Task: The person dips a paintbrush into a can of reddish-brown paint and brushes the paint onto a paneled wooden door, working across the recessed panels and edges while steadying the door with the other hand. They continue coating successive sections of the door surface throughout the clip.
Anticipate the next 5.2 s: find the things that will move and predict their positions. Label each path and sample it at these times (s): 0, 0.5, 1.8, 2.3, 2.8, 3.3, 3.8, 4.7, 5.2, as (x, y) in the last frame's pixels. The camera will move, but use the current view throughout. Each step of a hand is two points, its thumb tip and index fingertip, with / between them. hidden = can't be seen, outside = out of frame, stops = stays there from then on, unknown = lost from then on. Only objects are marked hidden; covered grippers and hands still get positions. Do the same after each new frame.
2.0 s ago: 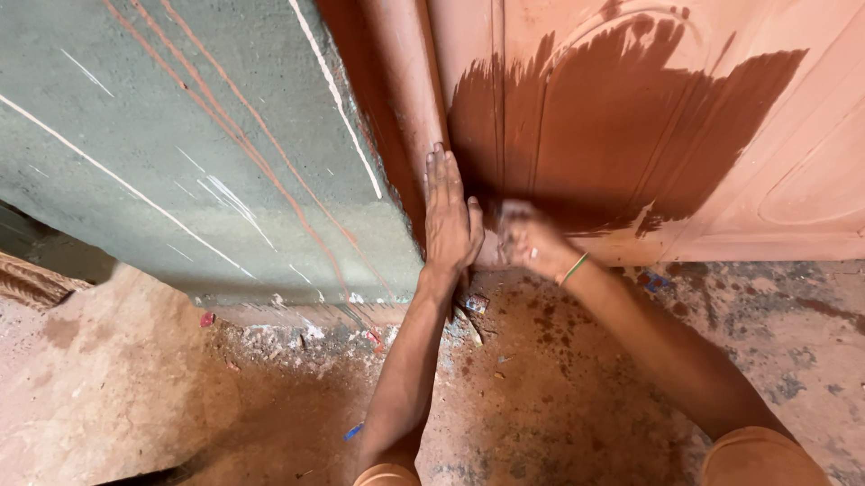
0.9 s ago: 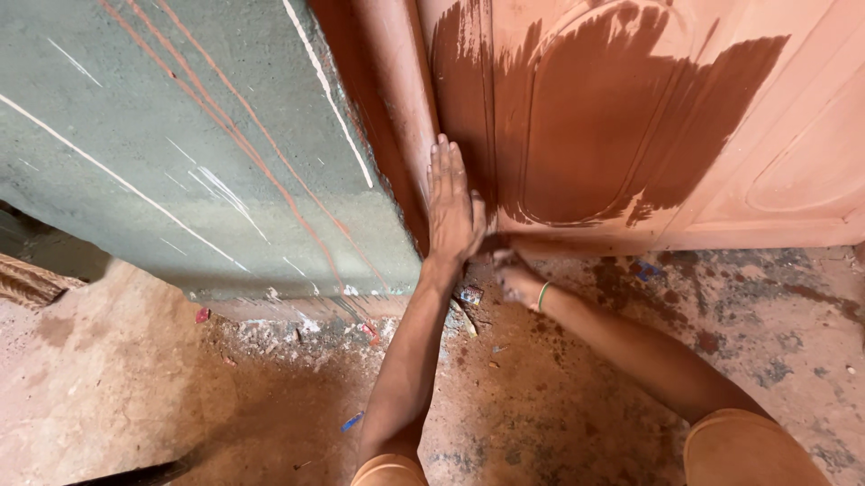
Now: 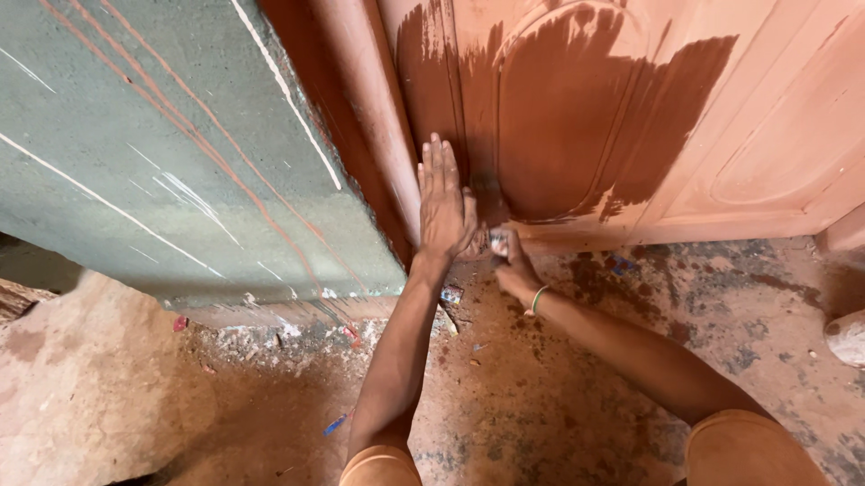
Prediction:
wide flat paintbrush: (492, 216) (510, 178) (533, 159) (542, 160) (543, 209) (578, 150) (566, 204) (555, 238) (572, 106)
left hand: (463, 193)/(443, 142) (476, 193)/(456, 145) (491, 202)/(480, 147) (495, 198)/(477, 147) (502, 199)/(486, 147) (502, 195)/(492, 144) (514, 196)/(503, 142) (510, 199)/(500, 145) (497, 201)/(483, 149)
right hand: (495, 264)/(491, 232) (517, 213)/(515, 189) (535, 201)/(536, 172) (537, 221)/(545, 182) (549, 245)/(546, 229) (583, 201)/(585, 173) (571, 219)/(561, 228) (557, 249)/(555, 246) (575, 174)/(594, 125)

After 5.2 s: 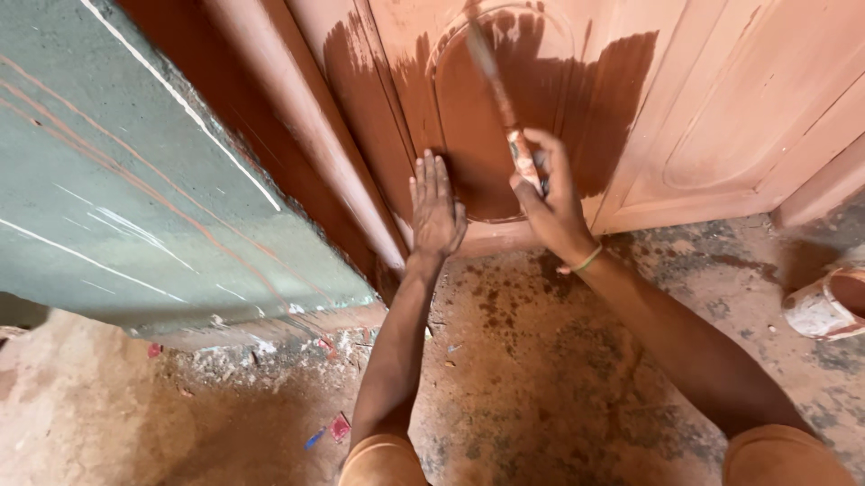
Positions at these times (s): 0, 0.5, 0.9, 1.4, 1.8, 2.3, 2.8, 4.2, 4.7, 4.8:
wide flat paintbrush: (506, 111) (526, 217) (515, 207) (517, 209) (546, 208) (505, 210) (497, 212) (576, 168) (437, 151) (435, 144)
left hand: (453, 205)/(434, 155) (441, 216)/(422, 172) (440, 218)/(422, 172) (432, 208)/(412, 168) (438, 203)/(421, 161) (436, 203)/(418, 164) (442, 199)/(422, 162) (436, 199)/(418, 160) (450, 197)/(424, 158) (455, 201)/(424, 159)
right hand: (516, 176)/(527, 128) (511, 259)/(529, 234) (502, 247)/(521, 224) (511, 250)/(528, 228) (530, 245)/(547, 220) (507, 248)/(518, 224) (497, 257)/(507, 232) (554, 215)/(571, 190) (459, 218)/(462, 176) (469, 203)/(465, 168)

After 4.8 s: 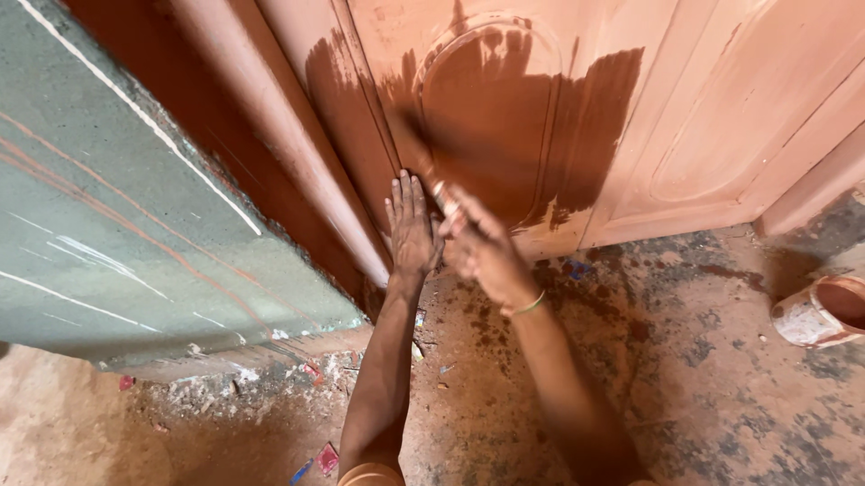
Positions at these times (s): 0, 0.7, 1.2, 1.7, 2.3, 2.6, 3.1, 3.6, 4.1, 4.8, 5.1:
wide flat paintbrush: (423, 162) (407, 151) (588, 108) (530, 198) (441, 264) (526, 239) (457, 258) (437, 235) (443, 257) (471, 282) (533, 256)
left hand: (444, 218)/(411, 177) (444, 209)/(417, 175) (431, 209)/(409, 171) (425, 226)/(406, 183) (421, 227)/(401, 188) (413, 235)/(396, 193) (416, 240)/(400, 197) (415, 264)/(406, 221) (417, 277)/(405, 235) (430, 261)/(416, 224) (428, 262)/(415, 224)
right hand: (460, 222)/(454, 186) (442, 216)/(438, 174) (559, 176)/(586, 135) (521, 248)/(531, 226) (450, 302)/(446, 279) (518, 277)/(531, 252) (461, 297)/(464, 272) (443, 270)/(447, 238) (458, 293)/(458, 264) (467, 317)/(475, 289) (511, 292)/(524, 269)

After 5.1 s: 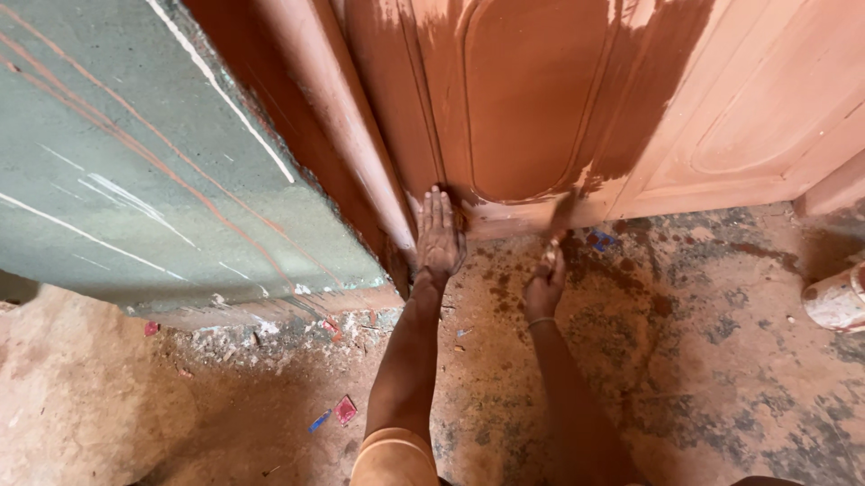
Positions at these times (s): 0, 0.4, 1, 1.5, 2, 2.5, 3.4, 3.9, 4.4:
wide flat paintbrush: (561, 223) (466, 247) (532, 222) (569, 222) (484, 246) (590, 232) (598, 239) (480, 270) (598, 238)
left hand: (452, 224)/(441, 184) (451, 224)/(437, 183) (463, 223)/(453, 183) (463, 216)/(447, 179) (464, 223)/(446, 186) (461, 236)/(450, 198) stops
right hand: (535, 259)/(550, 236) (476, 271)/(474, 253) (520, 246)/(518, 236) (564, 241)/(573, 224) (493, 268)/(491, 249) (576, 251)/(588, 235) (586, 256)/(596, 245) (487, 292)/(479, 264) (587, 247)/(592, 234)

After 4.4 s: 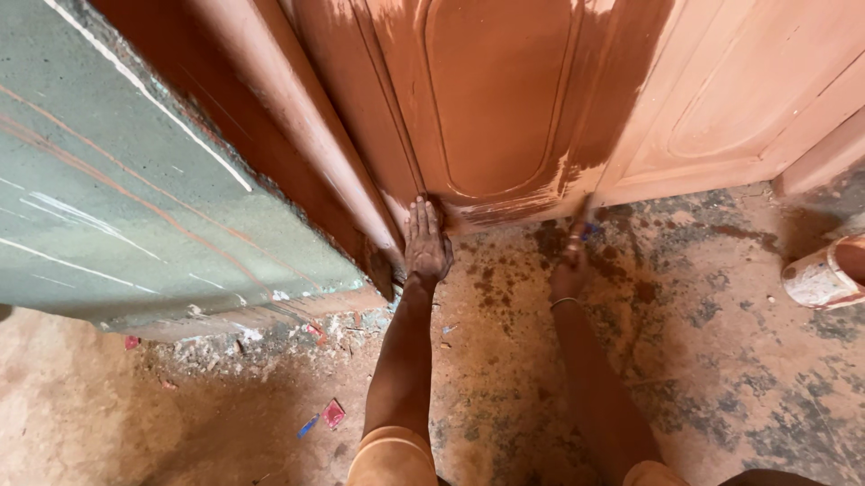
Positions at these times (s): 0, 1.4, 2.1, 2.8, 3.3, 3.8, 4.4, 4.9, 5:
wide flat paintbrush: (578, 227) (471, 250) (499, 220) (404, 191) (425, 231) (414, 167) (421, 238) (398, 185) (403, 204)
left hand: (441, 233)/(426, 196) (454, 228)/(436, 191) (445, 229)/(427, 194) (396, 251)/(383, 213) (391, 249)/(378, 209) (389, 242)/(379, 204) (407, 244)/(377, 207) (388, 242)/(374, 205) (384, 243)/(374, 203)
right hand: (568, 237)/(573, 223) (477, 269)/(475, 254) (495, 245)/(503, 224) (423, 234)/(420, 211) (430, 260)/(422, 238) (419, 229)/(426, 197) (426, 261)/(419, 245) (417, 231)/(413, 203) (425, 248)/(420, 225)

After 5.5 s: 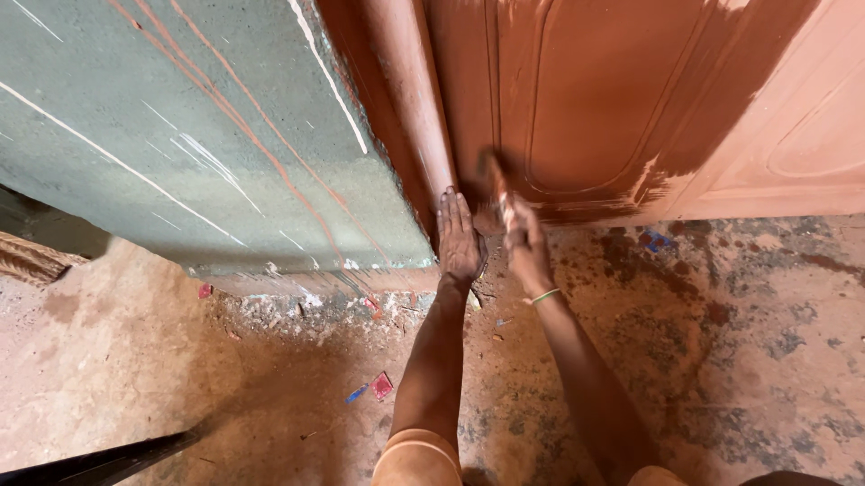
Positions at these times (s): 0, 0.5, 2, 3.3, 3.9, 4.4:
wide flat paintbrush: (497, 184) (513, 202) (579, 224) (648, 95) (588, 232) (609, 115)
left hand: (469, 228)/(458, 189) (467, 233)/(465, 184) (535, 178)/(514, 140) (541, 172)/(531, 128) (547, 175)/(533, 131) (571, 136)/(552, 83)
right hand: (508, 224)/(508, 198) (518, 237)/(515, 223) (576, 242)/(566, 242) (667, 150)/(646, 135) (589, 244)/(582, 252) (627, 155)/(613, 148)

